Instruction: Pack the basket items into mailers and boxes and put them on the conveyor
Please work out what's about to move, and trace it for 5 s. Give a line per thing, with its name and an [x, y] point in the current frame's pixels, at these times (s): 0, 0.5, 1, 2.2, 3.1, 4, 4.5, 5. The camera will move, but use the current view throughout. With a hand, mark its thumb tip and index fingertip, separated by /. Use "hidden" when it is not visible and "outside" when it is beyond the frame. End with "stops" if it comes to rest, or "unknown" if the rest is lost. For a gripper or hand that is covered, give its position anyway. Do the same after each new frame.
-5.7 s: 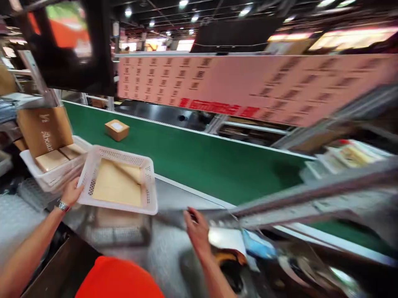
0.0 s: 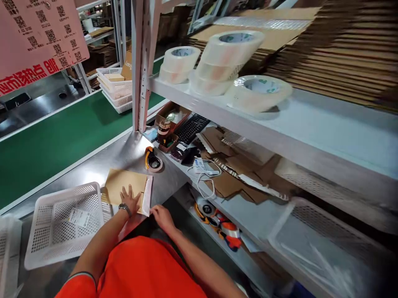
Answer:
yellow padded mailer: [126, 189] [122, 189] [126, 190] [127, 191] [123, 180] [119, 182] stops
white shipping label: [79, 217] [79, 217] [79, 217] [79, 217] [81, 221] [111, 195] [105, 195] [109, 195]
left hand: [139, 207]/[140, 192] [134, 205]/[136, 192] [135, 211]/[137, 194] [142, 219]/[141, 203] [96, 222]/[92, 218] [120, 201]/[113, 194] [115, 195]/[116, 198] [119, 194]/[118, 196]

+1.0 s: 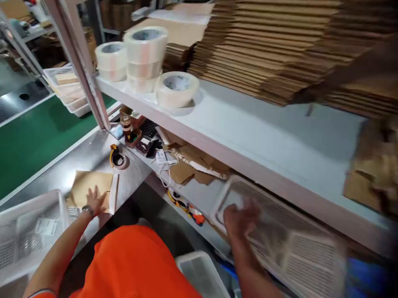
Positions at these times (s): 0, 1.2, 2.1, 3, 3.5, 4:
yellow padded mailer: [92, 190] [96, 191] [91, 181] [78, 186] stops
white shipping label: [46, 226] [46, 226] [48, 230] [68, 200] [62, 201] [66, 200]
left hand: [103, 209]/[105, 193] [109, 215]/[109, 200] [65, 228]/[61, 224] [80, 203]/[74, 198] [74, 199]/[76, 201] [78, 197]/[79, 199]
right hand: [224, 197]/[226, 190] [107, 199]/[110, 180] [93, 200]/[97, 180] [66, 205]/[74, 205] [72, 204]/[76, 204] [76, 203]/[80, 202]

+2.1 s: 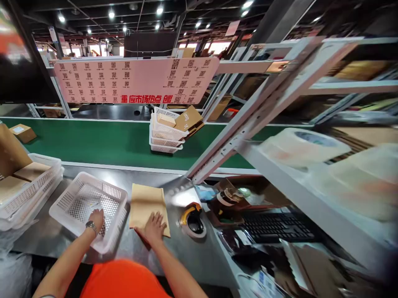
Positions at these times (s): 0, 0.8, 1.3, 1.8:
white shipping label: [95, 209] [138, 212] [134, 208] [138, 211]
left hand: [104, 222]/[103, 215] [141, 224]/[138, 212] [141, 215]/[139, 218] [146, 218]/[142, 219]
right hand: [137, 226]/[153, 213] [137, 216]/[136, 220] [144, 222]/[140, 222] [147, 224]/[144, 224]

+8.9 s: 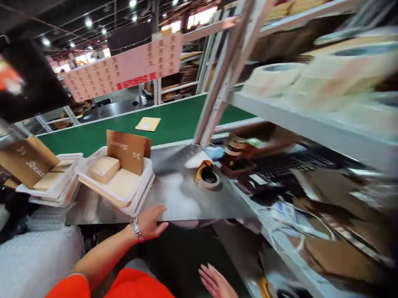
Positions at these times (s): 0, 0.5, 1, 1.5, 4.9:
stack of white baskets with goods: [116, 182] [117, 179] [123, 173] [111, 167] [97, 172]
brown cardboard box: [126, 151] [126, 150] [99, 155] [81, 163] [156, 186]
left hand: [164, 217]/[164, 205] [101, 185]/[101, 179] [125, 197]/[127, 192] [126, 182]/[124, 173] [146, 179]/[142, 177]
right hand: [199, 255]/[197, 252] [136, 212]/[139, 218] [156, 172]/[156, 174] [126, 171]/[122, 177] [189, 177]/[198, 176]

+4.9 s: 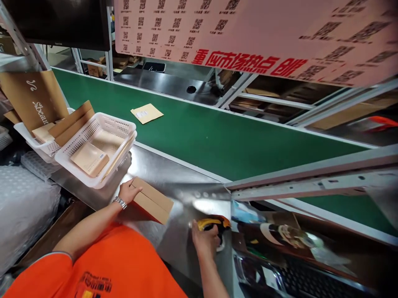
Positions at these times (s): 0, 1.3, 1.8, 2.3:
brown cardboard box: [148, 202] [153, 212] [150, 210] [154, 209]
yellow tape dispenser: [214, 229] hidden [165, 211] [202, 243]
left hand: [142, 187]/[140, 180] [152, 179]/[149, 190] [141, 184]/[138, 189] [146, 187]/[142, 195]

